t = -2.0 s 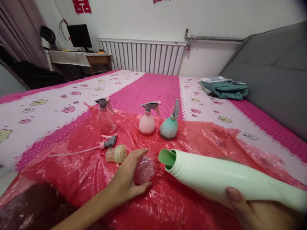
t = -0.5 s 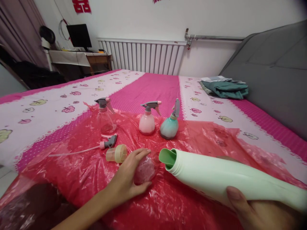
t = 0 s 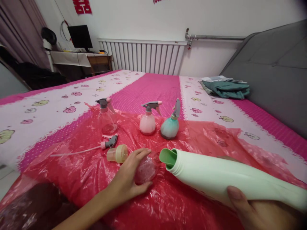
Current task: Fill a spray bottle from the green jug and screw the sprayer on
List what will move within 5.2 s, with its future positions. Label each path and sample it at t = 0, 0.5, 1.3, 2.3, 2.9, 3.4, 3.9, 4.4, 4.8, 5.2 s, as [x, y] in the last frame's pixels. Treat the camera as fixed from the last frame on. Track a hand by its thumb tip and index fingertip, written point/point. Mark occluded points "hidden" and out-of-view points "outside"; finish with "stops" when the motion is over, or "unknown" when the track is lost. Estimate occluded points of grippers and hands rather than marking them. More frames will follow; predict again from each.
right hand: [231, 183]/[233, 159] [230, 182]/[231, 159] [232, 181]/[230, 157] [232, 182]/[232, 158] [230, 181]/[232, 158] [229, 183]/[225, 158] [230, 184]/[235, 159] [217, 182]/[222, 156] [218, 180]/[225, 156] [214, 179]/[217, 157]

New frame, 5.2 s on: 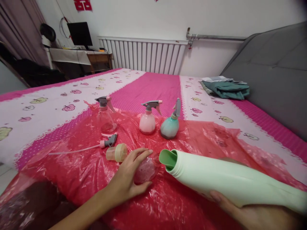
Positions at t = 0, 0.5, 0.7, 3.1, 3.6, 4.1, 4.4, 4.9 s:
pale green jug: [236, 184] [237, 182] [236, 182] hidden [260, 181] [258, 186] [257, 189] [266, 200]
clear pink bottle without sprayer: [145, 170] [145, 169] [145, 168] [143, 163] [139, 166] [141, 169] [141, 169] [143, 170]
left hand: [148, 178]/[152, 152] [147, 177]/[151, 151] [146, 176]/[150, 150] [147, 177]/[145, 145] [144, 177]/[141, 147] [143, 181]/[144, 150] stops
right hand: [214, 179]/[217, 157] [215, 178]/[230, 159] [211, 177]/[219, 158] unknown

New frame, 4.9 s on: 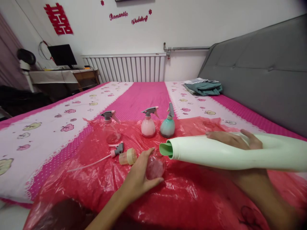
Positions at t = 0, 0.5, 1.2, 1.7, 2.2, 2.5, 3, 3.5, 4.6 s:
right hand: [208, 150]/[207, 138] [214, 149]/[205, 137] [219, 148]/[208, 138] [219, 146]/[208, 136] [220, 146]/[208, 136] [217, 146]/[208, 136] [217, 145]/[205, 135] [219, 144]/[204, 132] [219, 144]/[206, 134]

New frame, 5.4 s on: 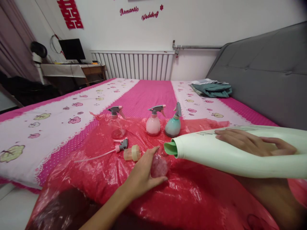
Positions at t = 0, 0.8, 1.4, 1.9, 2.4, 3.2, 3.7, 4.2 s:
pale green jug: [250, 158] [251, 159] [251, 158] [251, 158] [246, 155] [238, 155] [235, 155] [231, 157]
right hand: [230, 146]/[215, 133] [232, 147]/[216, 131] [230, 148]/[215, 132] [231, 147]/[217, 134] [219, 151]/[214, 137] unknown

